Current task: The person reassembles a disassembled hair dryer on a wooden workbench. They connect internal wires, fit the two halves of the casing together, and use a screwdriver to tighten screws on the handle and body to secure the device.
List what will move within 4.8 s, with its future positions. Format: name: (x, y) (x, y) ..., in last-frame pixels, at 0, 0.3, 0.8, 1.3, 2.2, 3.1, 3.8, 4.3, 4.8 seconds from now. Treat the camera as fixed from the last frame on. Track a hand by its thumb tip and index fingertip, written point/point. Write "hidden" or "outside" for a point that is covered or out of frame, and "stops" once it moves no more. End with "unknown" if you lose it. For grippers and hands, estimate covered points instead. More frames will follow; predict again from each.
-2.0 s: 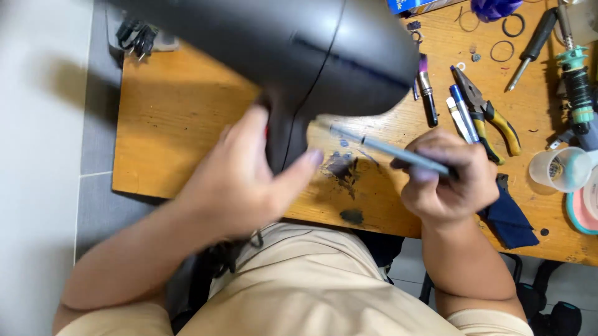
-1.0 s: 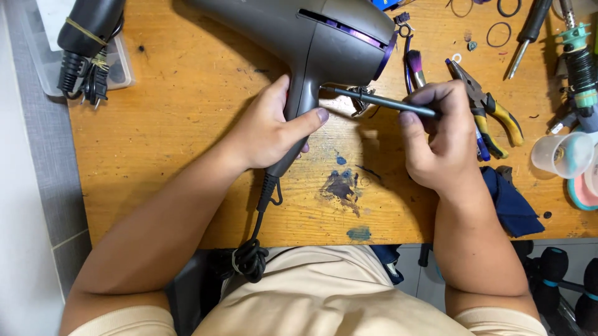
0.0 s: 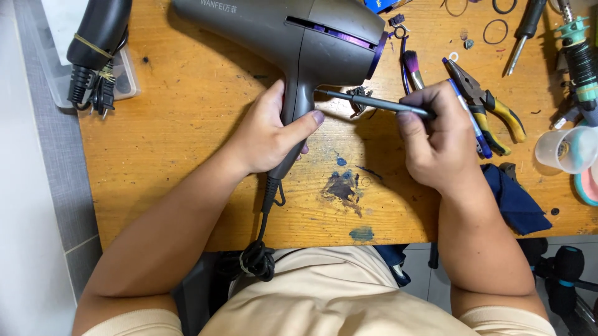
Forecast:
gray hair dryer: (294, 42) (295, 40) (295, 43) (295, 43) (288, 53) (288, 54) (291, 55) (288, 52) (260, 73)
slim gray precision screwdriver: (378, 103) (378, 103) (379, 101) (376, 107) (369, 115) (368, 115) (369, 116) (371, 119) (388, 112)
left hand: (315, 113)/(305, 107) (315, 114)/(306, 108) (316, 114)/(306, 108) (316, 114)/(301, 109) (311, 117)/(288, 130) (312, 118)/(290, 131) (316, 120)/(287, 133) (319, 124)/(285, 137) (290, 151)/(266, 166)
right hand: (405, 109)/(406, 109) (408, 108)/(405, 114) (402, 112)/(410, 94) (400, 112)/(401, 118) (391, 123)/(396, 116) (390, 123)/(398, 118) (394, 118)/(403, 135) (394, 116)/(409, 143) (413, 121)/(415, 126)

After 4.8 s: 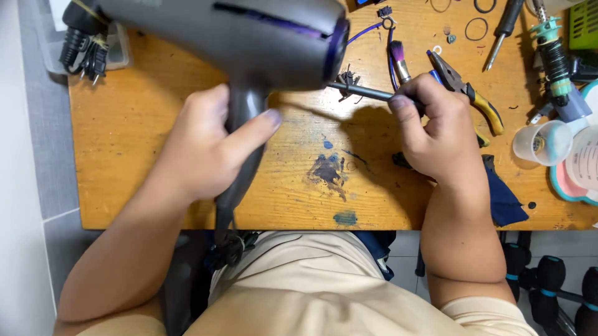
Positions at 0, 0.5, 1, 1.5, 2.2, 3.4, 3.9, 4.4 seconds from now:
gray hair dryer: (248, 39) (238, 88) (328, 81) (309, 88) (302, 77) (300, 75) (306, 78) (305, 78)
thin dark purple trim strip: (364, 31) (364, 31) hidden hidden (323, 134) (317, 124) (316, 120) (317, 115)
left hand: (275, 120)/(251, 134) (243, 204)/(170, 213) (269, 146)/(254, 112) (261, 142)/(254, 117) (269, 135)/(256, 111) (267, 137)/(259, 106) (270, 142)/(261, 105) (269, 142)/(261, 106)
right hand: (395, 102)/(397, 108) (348, 146)/(353, 144) (393, 39)/(386, 35) unknown

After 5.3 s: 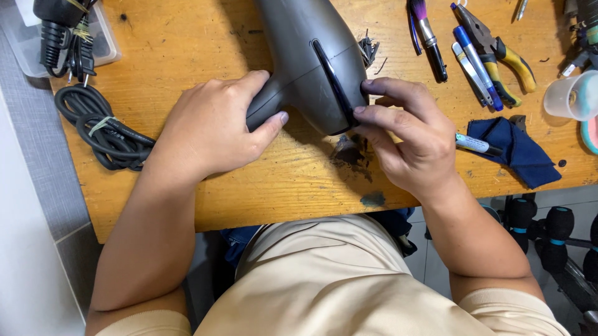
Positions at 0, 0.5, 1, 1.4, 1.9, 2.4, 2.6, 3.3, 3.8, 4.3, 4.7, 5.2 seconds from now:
gray hair dryer: (306, 51) (307, 50) (302, 47) (296, 43) (293, 42) (312, 50) (288, 66) (289, 197) (288, 194) (286, 194) (284, 194) (276, 194)
thin dark purple trim strip: (334, 82) (332, 81) (325, 70) (321, 68) (314, 70) (321, 89) (260, 125) hidden hidden hidden hidden hidden
thin dark purple trim strip: (412, 26) (412, 26) (412, 26) (412, 26) (412, 26) (418, 16) (437, 39) (440, 157) (334, 157) (340, 159) (333, 162) (331, 166)
left hand: (280, 120)/(261, 100) (280, 119)/(260, 99) (276, 114)/(256, 103) (274, 115)/(250, 100) (274, 114)/(250, 98) (275, 123)/(256, 97) (277, 143)/(257, 98) (320, 107)/(299, 108) (277, 88)/(291, 111) (278, 93)/(292, 111) (282, 91)/(292, 111) (285, 89)/(294, 111)
right hand: (358, 119)/(359, 110) (358, 118)/(350, 113) (358, 116)/(344, 105) (347, 106)/(343, 102) (360, 128)/(380, 113) (421, 56)/(420, 37) (437, 74)/(430, 45) (496, 108)/(496, 111) (401, 112)/(383, 131) (403, 117)/(390, 135) (380, 135)/(376, 138) (378, 143)/(373, 142)

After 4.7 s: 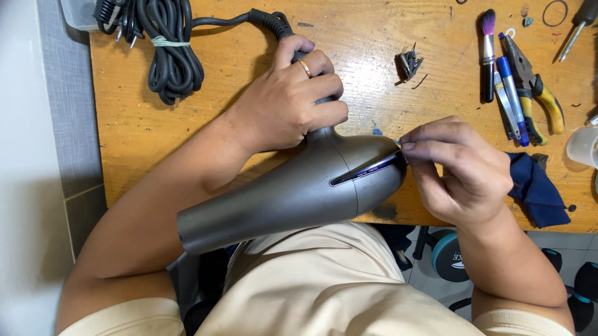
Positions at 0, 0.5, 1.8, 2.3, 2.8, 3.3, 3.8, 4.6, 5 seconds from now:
gray hair dryer: (304, 189) (296, 188) (292, 190) (289, 190) (282, 186) (289, 188) (295, 194) (310, 187) (241, 175)
thin dark purple trim strip: (368, 167) (367, 170) (361, 166) (359, 167) (356, 165) (361, 163) (350, 169) (386, 161) (284, 172)
left hand: (321, 87)/(326, 109) (324, 86)/(329, 110) (343, 100)/(333, 111) (336, 95)/(329, 117) (342, 101)/(325, 119) (339, 97)/(330, 116) (330, 94)/(328, 109) (327, 135)/(302, 56) (219, 217)/(251, 164)
right hand: (412, 148)/(409, 151) (409, 156)/(404, 154) (372, 214)/(397, 157) (381, 214)/(397, 160) (382, 221)/(418, 142) (390, 211)/(409, 157) (338, 241)/(364, 156) (342, 235)/(412, 157) (361, 201)/(332, 152)

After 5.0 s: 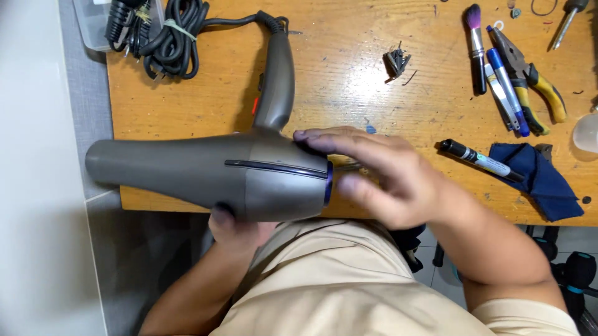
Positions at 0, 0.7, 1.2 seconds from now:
thin dark purple trim strip: (277, 167) (287, 169) (314, 165)
left hand: (218, 212)/(249, 163) (239, 208)/(253, 161) (275, 212)/(266, 170)
right hand: (340, 186)/(312, 142) (331, 178)/(311, 155) (353, 174)/(343, 155)

